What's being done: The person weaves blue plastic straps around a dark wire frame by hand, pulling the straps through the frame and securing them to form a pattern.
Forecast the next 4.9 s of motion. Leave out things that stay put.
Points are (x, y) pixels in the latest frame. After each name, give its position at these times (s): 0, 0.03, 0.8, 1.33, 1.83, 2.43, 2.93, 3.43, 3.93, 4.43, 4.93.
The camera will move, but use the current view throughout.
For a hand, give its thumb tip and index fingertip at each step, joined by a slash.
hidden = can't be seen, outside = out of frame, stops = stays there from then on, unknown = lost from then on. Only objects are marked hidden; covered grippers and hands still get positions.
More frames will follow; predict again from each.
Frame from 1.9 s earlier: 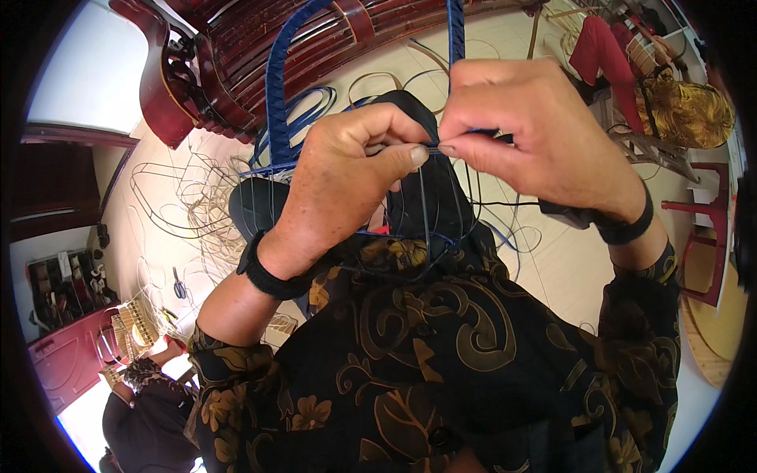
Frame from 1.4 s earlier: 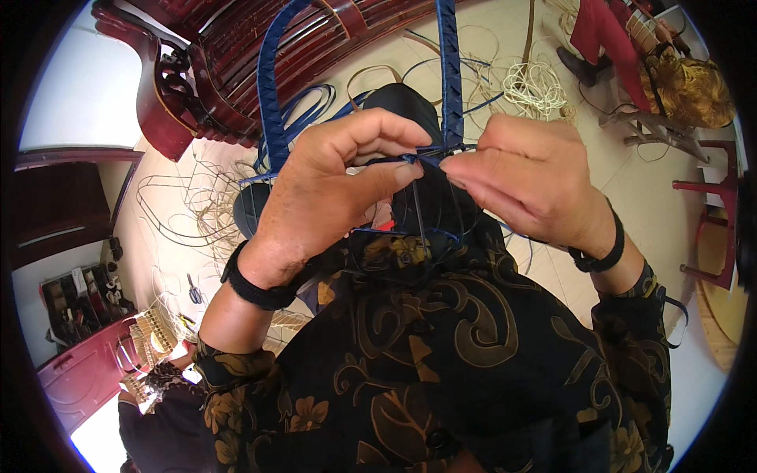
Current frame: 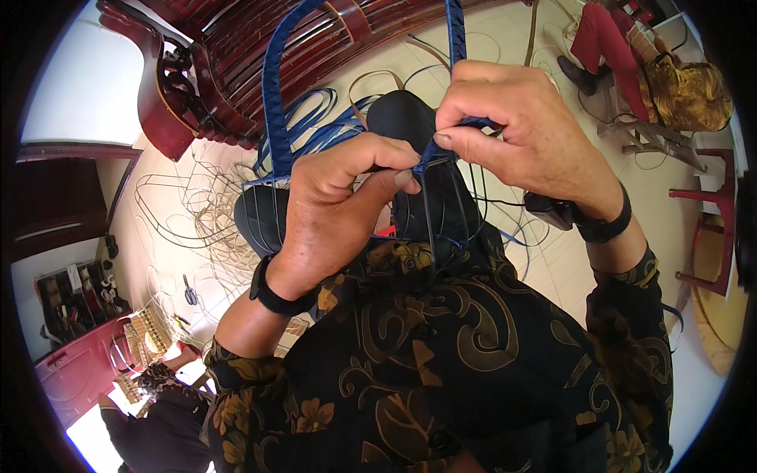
wire basket frame with blue handle: (384, 177) (384, 178) (374, 181) (382, 177) (380, 179) (386, 182) (389, 177) (395, 181) (404, 181) (405, 178) (408, 175)
blue plastic strap: (429, 154) (428, 154) (425, 154) (418, 159) (421, 159) (428, 183) (419, 198) (410, 190) (410, 200) (424, 188) (425, 195)
left hand: (397, 177)/(412, 162) (399, 176)/(413, 162) (393, 175)/(414, 167) (391, 177)/(407, 169) (402, 184)/(411, 175) (393, 189)/(408, 169) (428, 172)/(408, 199) (416, 149)/(409, 182) (411, 174)/(406, 196) (412, 170)/(408, 185) (413, 173)/(410, 184)
right hand: (451, 137)/(461, 130) (450, 136)/(460, 129) (428, 138)/(442, 126) (411, 149)/(420, 139) (423, 138)/(448, 126) (460, 220)/(453, 209) (447, 230)/(438, 206) (440, 235)/(422, 204) (441, 246)/(423, 210) (461, 227)/(443, 197) (449, 212)/(442, 208)

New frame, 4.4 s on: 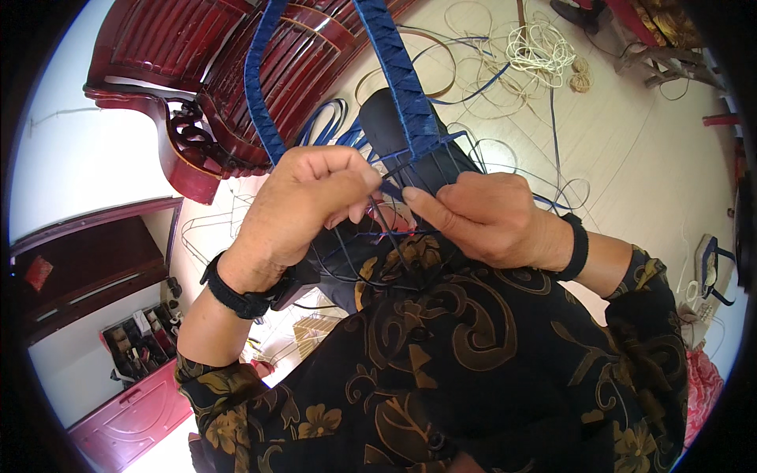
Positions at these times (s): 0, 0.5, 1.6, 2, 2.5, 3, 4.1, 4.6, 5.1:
wire basket frame with blue handle: (369, 187) (370, 183) (372, 183) (369, 206) (358, 210) (354, 213) (362, 205) (362, 204) (346, 211)
blue plastic strap: (392, 190) (391, 198) (391, 203) (393, 234) (375, 218) (390, 206) (394, 207) (396, 204) (380, 202)
left hand: (372, 178)/(375, 192) (374, 181)/(375, 191) (382, 191)/(374, 202) (371, 222)/(364, 222) (390, 224)/(374, 220) (393, 211)/(379, 207) (370, 225)/(367, 216) (367, 222)/(365, 210) (364, 217)/(362, 208)
right hand: (447, 218)/(411, 195) (414, 210)/(415, 206) (398, 212)/(420, 205) (407, 147)/(429, 138) (420, 168)/(423, 111) (415, 219)/(415, 203) (412, 210)/(415, 206) (417, 212)/(428, 206) (398, 195)/(389, 158)

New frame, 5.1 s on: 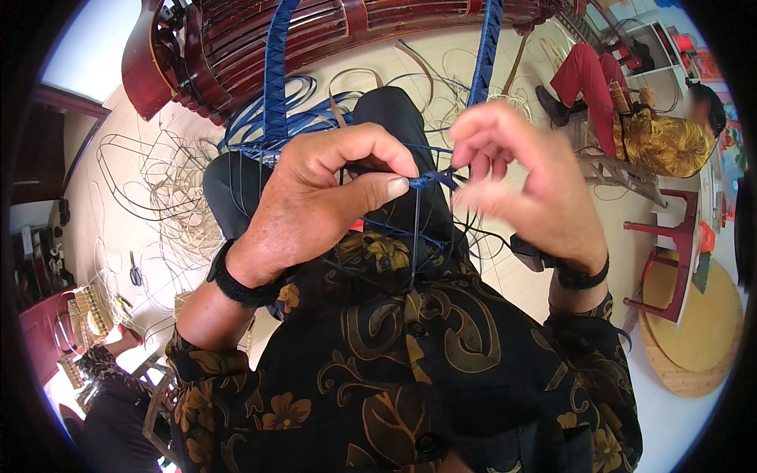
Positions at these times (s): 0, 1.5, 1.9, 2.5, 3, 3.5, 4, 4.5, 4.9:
blue plastic strap: (431, 180) (421, 185) (433, 194) (427, 185) (426, 192) (422, 200) (415, 201) stops
left hand: (400, 188)/(407, 178) (403, 187)/(409, 178) (408, 193)/(412, 189) (392, 186)/(413, 157) (395, 183)/(413, 176) (401, 199)/(421, 180) (392, 204)/(410, 175) (394, 203)/(409, 184) (397, 208)/(405, 187)
right hand: (460, 181)/(463, 145) (424, 210)/(427, 198) (442, 212)/(446, 210) (451, 187)/(437, 199) (432, 209)/(434, 216) (427, 221)/(435, 231) (425, 220)/(433, 230) (427, 225)/(440, 231) (428, 210)/(433, 215)

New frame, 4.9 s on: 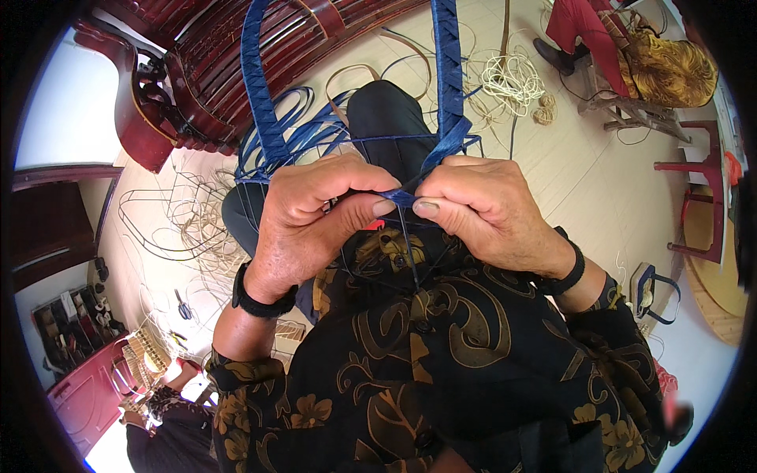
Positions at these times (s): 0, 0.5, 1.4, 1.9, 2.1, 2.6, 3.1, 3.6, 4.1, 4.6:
wire basket frame with blue handle: (376, 187) (376, 190) (378, 186) (382, 187) (383, 185) (385, 183) (374, 184) (371, 183) (365, 181) (362, 180)
blue plastic strap: (405, 197) (403, 200) (391, 193) (391, 190) (393, 188) (393, 185) (384, 193) (386, 190) (379, 188) (348, 215)
left hand: (389, 213)/(391, 191) (390, 216)/(396, 185) (365, 207)/(383, 174) (392, 208)/(384, 182) (389, 205)/(384, 184) (387, 195)/(376, 180) (378, 213)/(366, 198) (379, 209)/(376, 205) (351, 215)/(356, 197) (335, 249)/(315, 248)
right hand: (418, 209)/(428, 211) (416, 215)/(426, 211) (414, 203)/(421, 198) (404, 200)/(426, 203) (404, 200)/(429, 205) (403, 212)/(417, 212) (414, 225)/(411, 209) (421, 232)/(414, 214) (407, 191)/(393, 171) (405, 213)/(391, 176)

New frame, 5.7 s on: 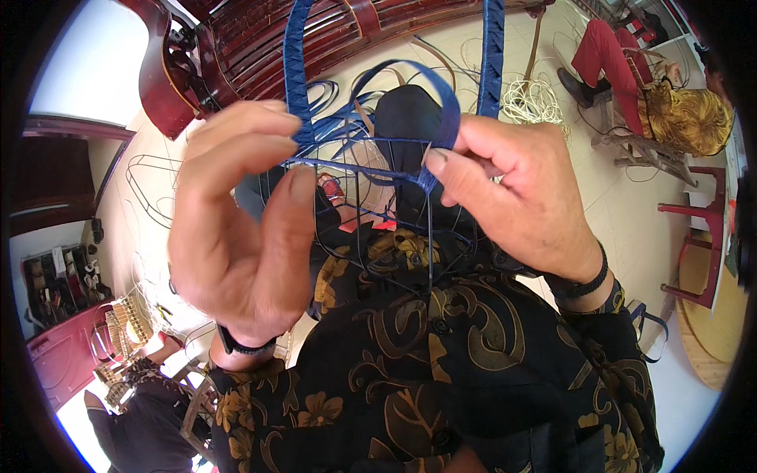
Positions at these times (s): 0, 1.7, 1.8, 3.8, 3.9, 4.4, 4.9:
blue plastic strap: (447, 124) (462, 103) (464, 105) (482, 125) (473, 132) (489, 135) (495, 130)
left hand: (303, 173)/(291, 136) (411, 179)/(404, 169) (412, 179)/(405, 165) (431, 174)/(429, 170) (427, 175)/(426, 171) (424, 176)/(428, 163) (422, 168)/(428, 156)
right hand: (436, 163)/(457, 178) (558, 78)/(468, 76) (570, 78)/(452, 58) unknown

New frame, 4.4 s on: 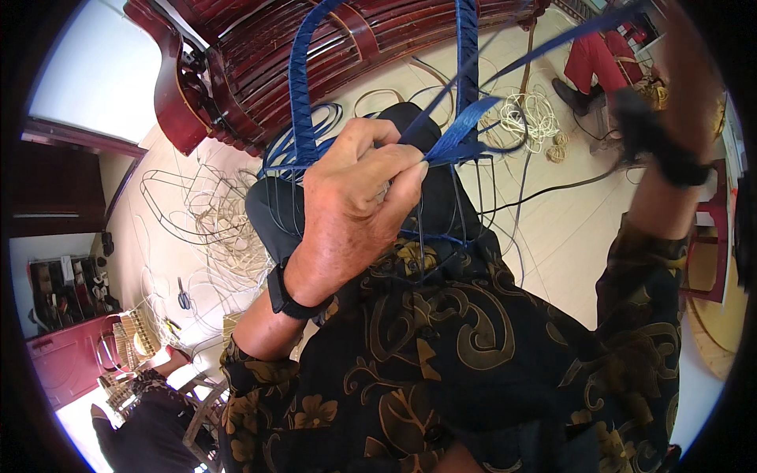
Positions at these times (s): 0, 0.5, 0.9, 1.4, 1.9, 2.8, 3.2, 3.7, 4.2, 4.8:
wire basket frame with blue handle: (388, 174) (396, 165) (407, 171) (401, 169) (408, 170) (406, 170) (401, 171) stops
blue plastic strap: (464, 127) (489, 138) (424, 125) (422, 160) (430, 165) (416, 169) (433, 146) (422, 171) (434, 181) (419, 176)
left hand: (414, 170)/(416, 157) (411, 162)/(415, 151) (415, 149)/(411, 157) (420, 153)/(413, 165) (401, 171)/(413, 149) (406, 187)/(416, 164) (411, 184)/(399, 144) (402, 183)/(414, 149) (403, 185)/(412, 171) (399, 191)/(404, 173)

